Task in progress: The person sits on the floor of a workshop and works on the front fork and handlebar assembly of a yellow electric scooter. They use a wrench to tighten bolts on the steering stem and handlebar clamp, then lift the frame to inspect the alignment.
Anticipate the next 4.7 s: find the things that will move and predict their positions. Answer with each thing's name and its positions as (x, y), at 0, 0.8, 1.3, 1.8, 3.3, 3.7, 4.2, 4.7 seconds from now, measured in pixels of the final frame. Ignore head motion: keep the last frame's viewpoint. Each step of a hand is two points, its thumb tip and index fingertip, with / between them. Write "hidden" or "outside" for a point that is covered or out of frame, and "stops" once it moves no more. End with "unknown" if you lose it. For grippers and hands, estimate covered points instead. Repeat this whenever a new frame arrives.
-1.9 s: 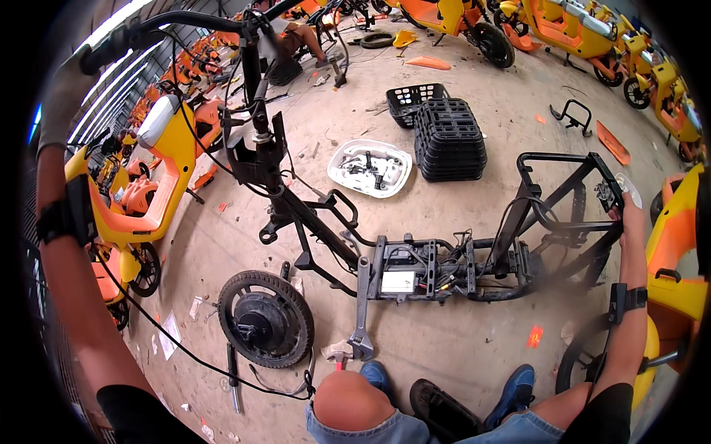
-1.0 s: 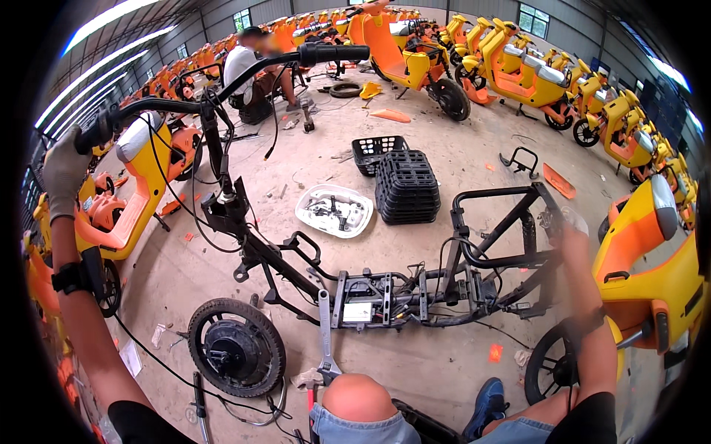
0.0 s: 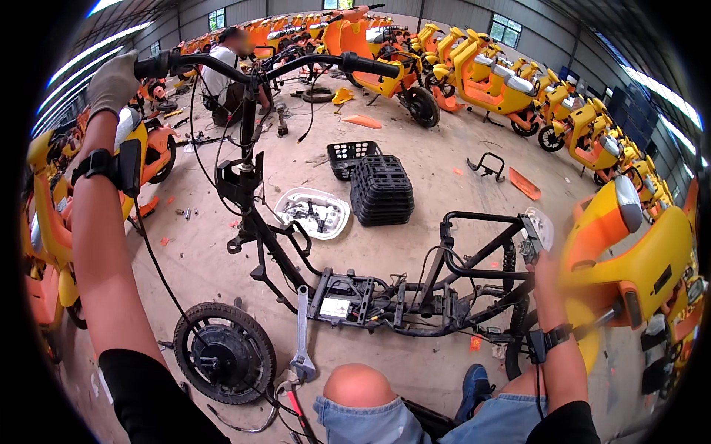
black scooter frame with handlebars: (362, 302) (416, 331) (408, 328) (358, 314) (390, 296) (438, 303) (445, 312) (446, 304)
left hand: (128, 75)/(134, 57) (125, 71)/(129, 54) (112, 101)/(110, 87) (192, 37)/(184, 31) unknown
right hand: (543, 250)/(535, 259) (542, 297)/(534, 306) (534, 291)/(532, 297) (537, 303)/(536, 309) (527, 269)/(524, 273) (528, 279)/(525, 285) (523, 310)/(523, 309) (513, 254)/(511, 253)

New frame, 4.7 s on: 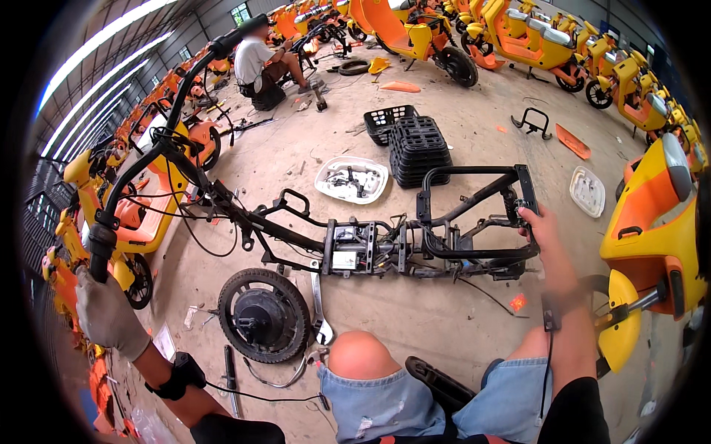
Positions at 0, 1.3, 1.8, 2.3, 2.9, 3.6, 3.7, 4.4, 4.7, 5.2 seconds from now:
black scooter frame with handlebars: (370, 248) (377, 256) (391, 251) (383, 249) (372, 262) (367, 253) (371, 251) (381, 261) stops
left hand: (97, 269)/(84, 270) (101, 222)/(90, 224) (102, 210)/(89, 208) (171, 83)/(166, 84) (110, 225)/(104, 227) (154, 106)/(143, 104) (158, 106)/(145, 104) (108, 203)/(96, 199) (104, 202)/(94, 199) (130, 144)/(124, 140)
right hand: (521, 210)/(522, 209) (515, 243)/(519, 236) (517, 228)/(517, 225) (506, 245)/(510, 245) (499, 239)/(504, 231) (504, 238)/(505, 238) (502, 241)/(503, 242) (500, 246)/(503, 241) (503, 251)/(505, 248) (503, 251)/(506, 249)

